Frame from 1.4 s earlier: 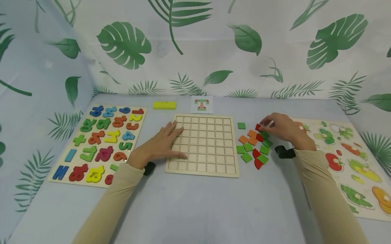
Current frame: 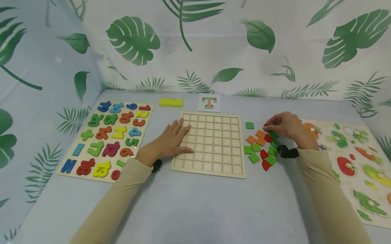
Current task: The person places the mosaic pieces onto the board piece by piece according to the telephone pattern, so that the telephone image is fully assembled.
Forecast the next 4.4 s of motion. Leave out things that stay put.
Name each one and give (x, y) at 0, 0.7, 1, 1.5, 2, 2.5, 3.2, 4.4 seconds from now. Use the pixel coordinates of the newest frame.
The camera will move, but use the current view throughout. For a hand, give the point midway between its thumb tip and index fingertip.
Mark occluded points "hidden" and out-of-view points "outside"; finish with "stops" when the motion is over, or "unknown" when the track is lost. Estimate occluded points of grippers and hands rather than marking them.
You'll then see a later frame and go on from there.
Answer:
red quarter-circle mosaic piece: (266, 127) (266, 126) (267, 125) (258, 119) (241, 117) (236, 117) (230, 124) (226, 126)
right hand: (272, 128) (271, 127) (272, 127) (262, 122) (246, 120) (242, 118) (237, 123) (232, 125)

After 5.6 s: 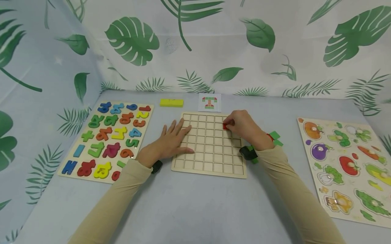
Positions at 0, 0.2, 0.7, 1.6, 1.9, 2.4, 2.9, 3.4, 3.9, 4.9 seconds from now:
green square mosaic piece: hidden hidden hidden (274, 135) (274, 135) (275, 135) (275, 134) (273, 130) (252, 118) (219, 123)
right hand: (232, 125) (233, 126) (254, 118) (278, 134) (279, 135) (280, 135) (281, 135) (279, 130) (257, 119) (226, 122)

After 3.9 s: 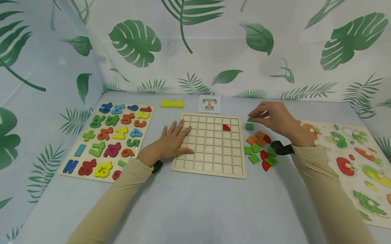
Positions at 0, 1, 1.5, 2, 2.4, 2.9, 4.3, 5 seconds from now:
green square mosaic piece: (251, 119) (219, 124) stops
right hand: (257, 120) (226, 123) (224, 125) (224, 125) (223, 125) (224, 125) (256, 121) (277, 144)

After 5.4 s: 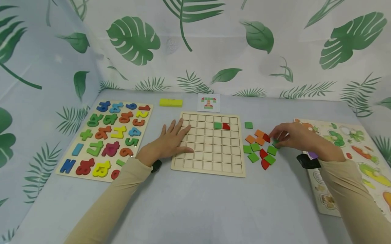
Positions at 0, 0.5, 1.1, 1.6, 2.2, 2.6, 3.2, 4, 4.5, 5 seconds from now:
green square mosaic piece: (276, 143) (278, 143) (278, 143) (273, 133) (230, 122) (213, 122) (209, 125) stops
right hand: (279, 142) (282, 143) (282, 143) (278, 133) (237, 121) (218, 120) (215, 124) stops

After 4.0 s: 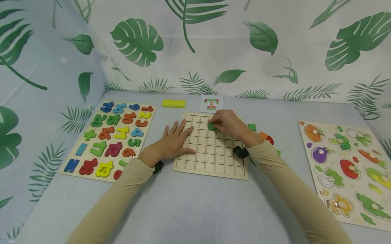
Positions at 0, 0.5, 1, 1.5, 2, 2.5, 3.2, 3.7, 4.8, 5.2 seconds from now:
right hand: (217, 126) (217, 126) (216, 126) (216, 125) (216, 126) (221, 126) (274, 131) (279, 143) (256, 127) (257, 126)

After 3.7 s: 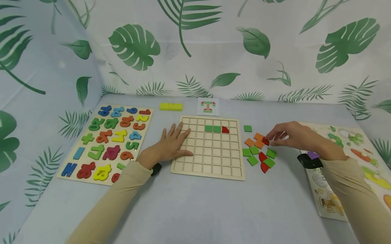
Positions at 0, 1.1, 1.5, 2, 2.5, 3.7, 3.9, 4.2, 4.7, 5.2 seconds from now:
green square mosaic piece: (247, 128) (248, 128) (248, 127) (243, 123) (208, 121) (200, 128) stops
right hand: (274, 143) (252, 128) (253, 128) (247, 123) (214, 121) (206, 126) stops

